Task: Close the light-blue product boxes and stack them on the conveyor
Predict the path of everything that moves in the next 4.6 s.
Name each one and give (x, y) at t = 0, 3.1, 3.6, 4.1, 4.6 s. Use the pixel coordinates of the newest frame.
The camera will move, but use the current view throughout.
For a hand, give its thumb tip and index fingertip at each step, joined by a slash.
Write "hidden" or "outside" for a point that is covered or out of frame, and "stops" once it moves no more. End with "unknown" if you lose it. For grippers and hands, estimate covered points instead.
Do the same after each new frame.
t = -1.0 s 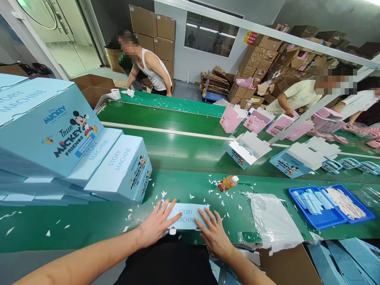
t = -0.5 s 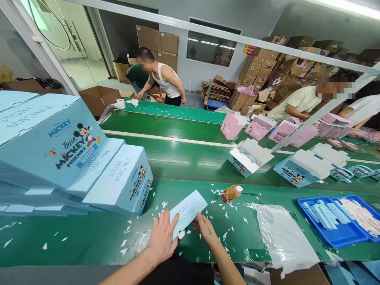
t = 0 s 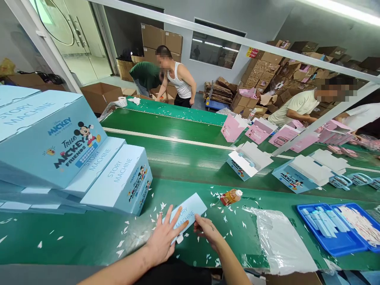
light-blue Mickey product box: (187, 214) (151, 189) stops
light-blue Mickey product box: (248, 162) (229, 151) (196, 187) (192, 239) (191, 242)
right hand: (196, 212)/(195, 225) (226, 164)/(222, 157) (201, 205)/(191, 199) (217, 267)/(221, 242) (207, 258)/(201, 247)

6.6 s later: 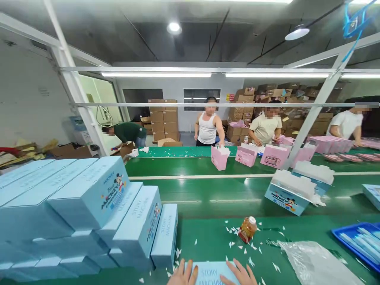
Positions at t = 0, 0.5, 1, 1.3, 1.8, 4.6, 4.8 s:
light-blue Mickey product box: (212, 275) (213, 275) (213, 275) (216, 279) (214, 280) (210, 264) (209, 259)

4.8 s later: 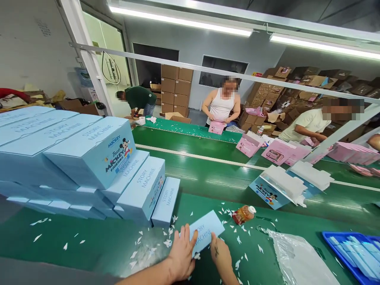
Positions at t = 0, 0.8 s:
right hand: (213, 233)/(210, 248) (202, 254)/(199, 272)

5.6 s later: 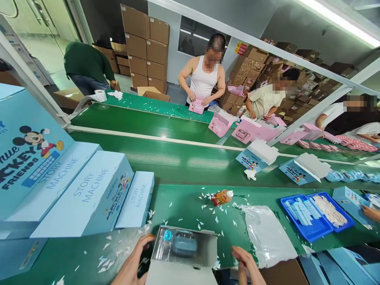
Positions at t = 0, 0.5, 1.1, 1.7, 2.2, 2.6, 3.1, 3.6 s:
light-blue Mickey product box: (183, 253) (184, 252) (186, 245) (186, 249) (189, 246) (193, 249) (193, 246) (188, 245)
left hand: (152, 265)/(153, 236) (157, 273)/(169, 265) (167, 239)/(165, 233) (155, 250)/(171, 241) (173, 260)/(179, 234) (171, 258)/(178, 234) (171, 259)/(181, 236) (168, 257)/(182, 240)
right hand: (234, 264)/(227, 250) (204, 272)/(198, 266) (207, 246)/(210, 240) (216, 253)/(206, 248) (207, 267)/(199, 260) (172, 260)/(171, 256) (209, 222)/(209, 204) (206, 264)/(196, 250)

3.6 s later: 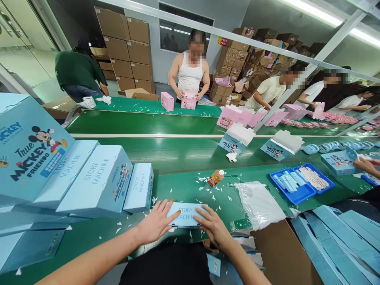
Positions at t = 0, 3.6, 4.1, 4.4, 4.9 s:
light-blue Mickey product box: (186, 215) (184, 202) (183, 204) stops
right hand: (202, 227)/(193, 219) (189, 204)/(190, 212) (186, 225)/(182, 236) unknown

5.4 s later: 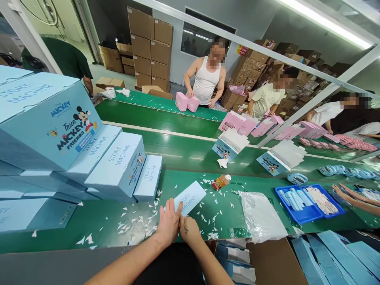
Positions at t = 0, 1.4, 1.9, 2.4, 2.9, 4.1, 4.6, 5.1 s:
light-blue Mickey product box: (189, 199) hidden hidden (76, 210) stops
light-blue Mickey product box: (229, 146) (229, 146) (223, 145) (193, 165) (184, 222) (184, 217) (184, 218) (187, 218)
right hand: (181, 214)/(179, 227) (212, 158)/(212, 156) (221, 142)/(219, 142) (201, 170)/(195, 169) (186, 241)/(181, 233) (200, 222)/(202, 228) (206, 207)/(204, 206) (202, 225)/(199, 209)

